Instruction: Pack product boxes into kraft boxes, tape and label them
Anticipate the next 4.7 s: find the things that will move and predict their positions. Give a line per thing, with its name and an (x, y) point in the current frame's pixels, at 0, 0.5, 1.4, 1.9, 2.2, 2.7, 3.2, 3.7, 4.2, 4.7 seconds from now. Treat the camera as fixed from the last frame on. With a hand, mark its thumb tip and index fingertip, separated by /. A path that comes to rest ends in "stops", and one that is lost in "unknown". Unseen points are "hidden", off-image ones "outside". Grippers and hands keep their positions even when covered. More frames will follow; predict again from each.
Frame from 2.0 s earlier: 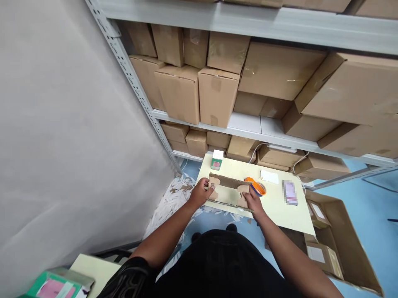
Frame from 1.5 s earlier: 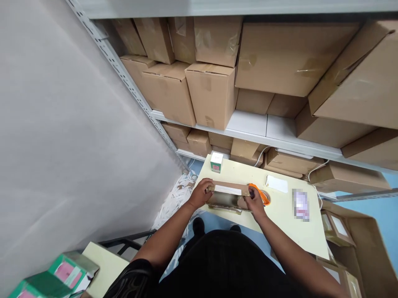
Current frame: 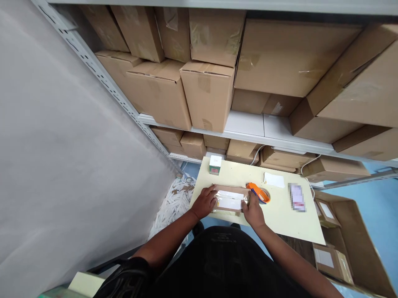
small kraft cardboard box: (229, 200) (232, 199) (230, 196) (228, 200) (227, 200) (227, 197) (229, 198) (230, 199) (222, 204) (222, 205)
orange and blue tape dispenser: (259, 193) (259, 193) (259, 193) (259, 193) (259, 193) (259, 193) (259, 193) (259, 187) (227, 196) (226, 192)
left hand: (217, 199)/(220, 192) (218, 199)/(222, 191) (216, 179)/(216, 186) (213, 183)/(212, 183) unknown
right hand: (244, 200)/(248, 191) (244, 200)/(249, 189) (245, 196)/(248, 187) (243, 201)/(247, 191) (242, 199)/(245, 189) (240, 196)/(243, 188) (247, 200)/(249, 191) (261, 195)/(262, 195) (229, 195)/(233, 199) (227, 191)/(229, 193)

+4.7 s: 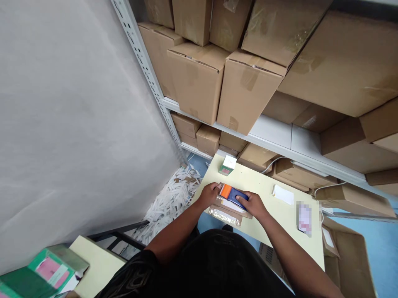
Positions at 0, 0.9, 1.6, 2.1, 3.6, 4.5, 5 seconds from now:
small kraft cardboard box: (228, 208) (230, 209) (232, 208) (232, 210) (240, 204) (247, 206) (250, 202)
orange and blue tape dispenser: (233, 195) (226, 193) (227, 194) (227, 195) hidden (279, 212) (279, 212)
left hand: (219, 186)/(220, 191) (218, 201)/(219, 184) (223, 204)/(226, 185) (220, 211)/(225, 187) (224, 209)/(228, 186) (227, 194)/(228, 189) (229, 192)/(227, 190)
right hand: (237, 196)/(238, 198) (229, 193)/(234, 197) stops

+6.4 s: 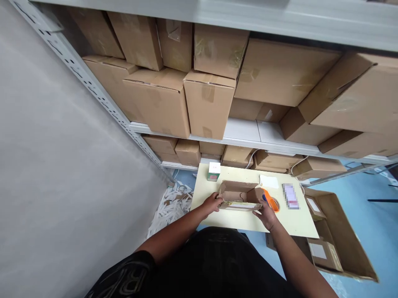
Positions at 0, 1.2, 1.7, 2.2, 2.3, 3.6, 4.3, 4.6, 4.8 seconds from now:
small kraft cardboard box: (241, 196) (195, 276) outside outside outside outside hidden outside hidden
left hand: (224, 200)/(222, 195) outside unknown

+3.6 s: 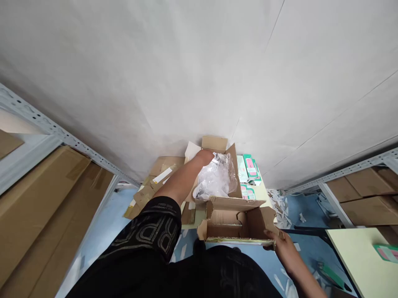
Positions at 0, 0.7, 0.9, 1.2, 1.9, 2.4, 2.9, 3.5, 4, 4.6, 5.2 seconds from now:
small kraft cardboard box: (238, 223) (234, 221) (241, 224) (265, 237) outside outside outside outside stops
green and white product box: (387, 252) (387, 252) (387, 252) (387, 252) (387, 252) (387, 252) (387, 252) (386, 235) (387, 230) outside (382, 280)
clear plastic packet: hidden (236, 199) (238, 229) (251, 236) (372, 294) (397, 292) outside outside outside hidden hidden
left hand: (208, 160)/(212, 160) (226, 201)/(228, 195) (239, 243)/(244, 221) (261, 234)/(266, 220) (380, 287)/(371, 276) outside/(395, 267) outside outside outside outside outside
right hand: (265, 230)/(262, 232) (262, 230)/(259, 230) (266, 237)/(265, 239) (296, 256)/(292, 260) outside outside outside outside unknown

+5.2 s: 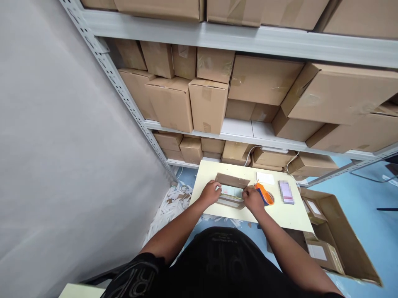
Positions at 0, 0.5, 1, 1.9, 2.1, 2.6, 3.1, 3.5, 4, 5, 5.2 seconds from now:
small kraft cardboard box: (231, 191) (231, 191) (232, 202) outside outside outside outside hidden hidden outside (215, 285)
green and white product box: (231, 193) (229, 192) (228, 202) outside outside outside outside outside outside outside (212, 287)
left hand: (219, 190)/(222, 188) (218, 195)/(217, 190) (223, 218)/(219, 209) unknown
right hand: (244, 193)/(244, 195) (248, 194)/(245, 196) (248, 202)/(243, 204) outside unknown

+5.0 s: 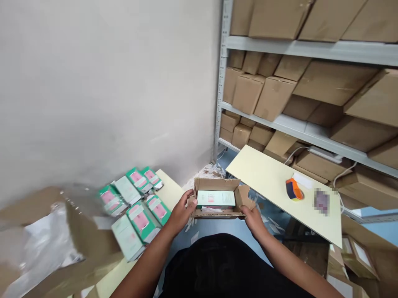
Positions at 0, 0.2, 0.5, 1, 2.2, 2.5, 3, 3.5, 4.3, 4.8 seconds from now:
small kraft cardboard box: (219, 199) (238, 191) (250, 176) (261, 161) (259, 164) (260, 164) (260, 163) (260, 164) (258, 162) (257, 161)
orange and blue tape dispenser: (294, 190) (294, 190) (294, 190) (294, 190) (294, 190) (294, 190) (290, 187) (290, 184) (258, 168) (258, 168)
green and white product box: (216, 199) (236, 189) (248, 174) (260, 160) (262, 157) (262, 157) hidden hidden hidden hidden
clear plastic packet: (212, 210) (231, 199) hidden hidden hidden hidden hidden hidden hidden hidden
left hand: (195, 200)/(194, 190) (219, 187)/(218, 179) (234, 173)/(234, 166) (249, 153)/(250, 153) (250, 154)/(253, 152) (251, 157)/(255, 154) (252, 158)/(255, 158) (256, 159)/(256, 161) (254, 153)/(253, 157) (242, 152)/(241, 156)
right hand: (241, 206)/(238, 206) (256, 200)/(253, 199) unknown

